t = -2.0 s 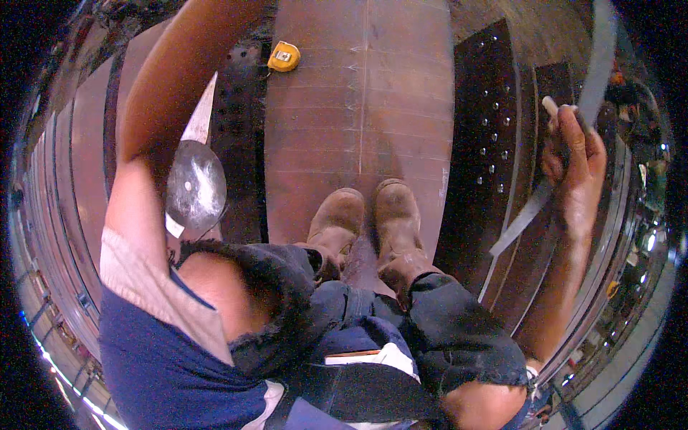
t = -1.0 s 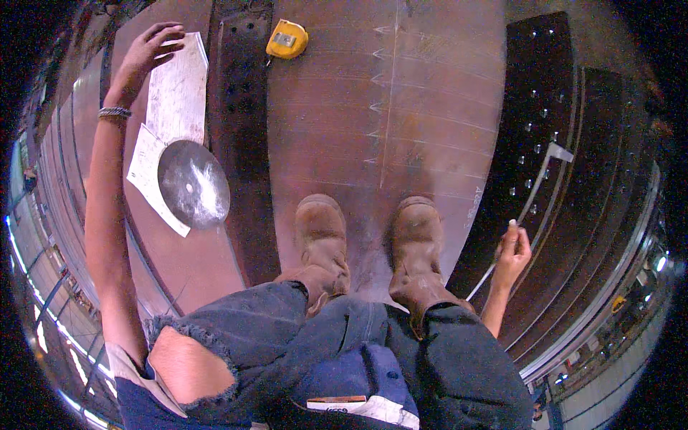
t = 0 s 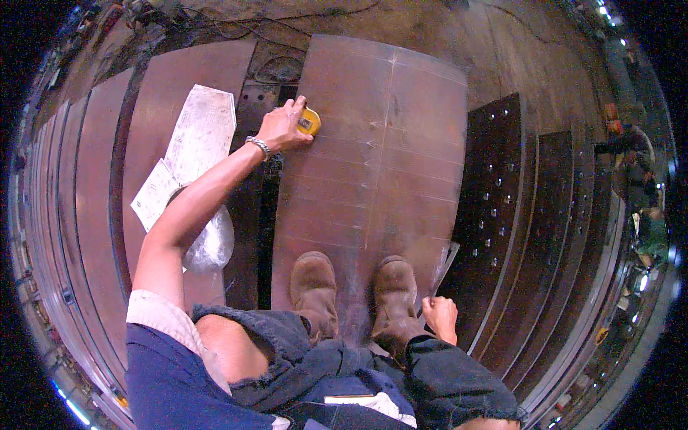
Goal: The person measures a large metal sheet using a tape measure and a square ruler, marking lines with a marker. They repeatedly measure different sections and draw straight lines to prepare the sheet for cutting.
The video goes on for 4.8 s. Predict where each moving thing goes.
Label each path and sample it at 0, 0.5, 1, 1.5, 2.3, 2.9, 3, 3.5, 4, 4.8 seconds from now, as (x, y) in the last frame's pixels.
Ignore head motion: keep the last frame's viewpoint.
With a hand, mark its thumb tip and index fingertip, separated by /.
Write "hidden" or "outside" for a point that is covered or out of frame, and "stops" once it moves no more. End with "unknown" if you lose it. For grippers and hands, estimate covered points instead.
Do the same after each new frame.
yellow tape measure: (307, 121) (311, 119) (352, 160) (375, 243) (345, 251) (344, 282) (345, 282) (327, 281) stops
metal square ruler: (441, 271) (436, 276) (427, 300) stops
left hand: (309, 137)/(300, 98) (316, 132)/(307, 103) (351, 171)/(359, 152) (392, 260)/(381, 251) (365, 274)/(347, 257) (354, 275)/(348, 275) (355, 274)/(349, 275) (350, 265)/(344, 277) stops
right hand: (426, 298)/(431, 305) (419, 296)/(426, 307) (459, 270)/(461, 261) (426, 251)/(422, 246) (409, 262)/(414, 264) (429, 240)/(429, 249) (427, 242)/(427, 250) (418, 244)/(418, 252) stops

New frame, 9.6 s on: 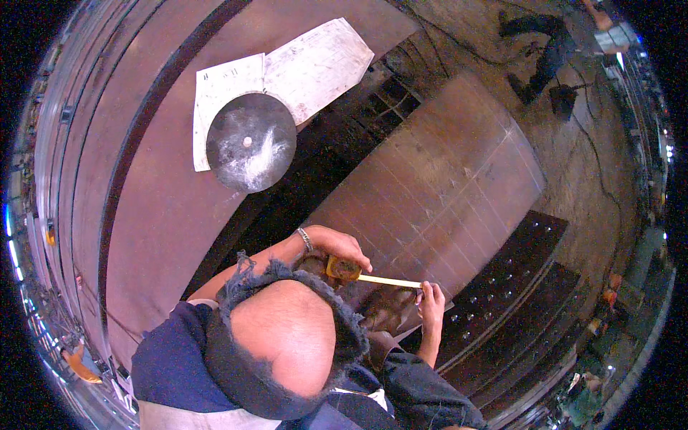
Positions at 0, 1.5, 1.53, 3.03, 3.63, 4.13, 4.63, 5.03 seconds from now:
right hand: (427, 282)/(421, 288) (424, 281)/(418, 287) (424, 281)/(418, 287) (427, 282)/(422, 287) (428, 282)/(422, 288) (428, 282)/(422, 288) (444, 279)/(433, 283) (439, 281)/(430, 283)

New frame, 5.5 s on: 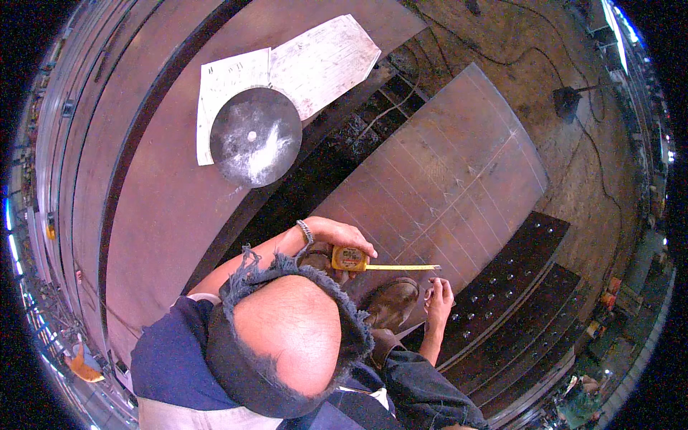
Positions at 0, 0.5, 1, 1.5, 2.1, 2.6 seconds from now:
yellow tape measure: (349, 258) (350, 259) (349, 230) (325, 101) (329, 99) (333, 49)
smudged white paper sheet: (323, 64) (323, 64) (323, 64) (323, 64) (323, 64) (333, 32)
left hand: (373, 255)/(363, 265) (373, 255)/(362, 265) (366, 226)/(375, 231) (336, 111)/(330, 97) (332, 103)/(333, 93) (344, 56)/(340, 45)
right hand: (437, 279)/(431, 281) (437, 278)/(430, 280) (442, 279)/(436, 281) (449, 289)/(443, 291) (466, 297)/(460, 301) (474, 231)/(472, 241)

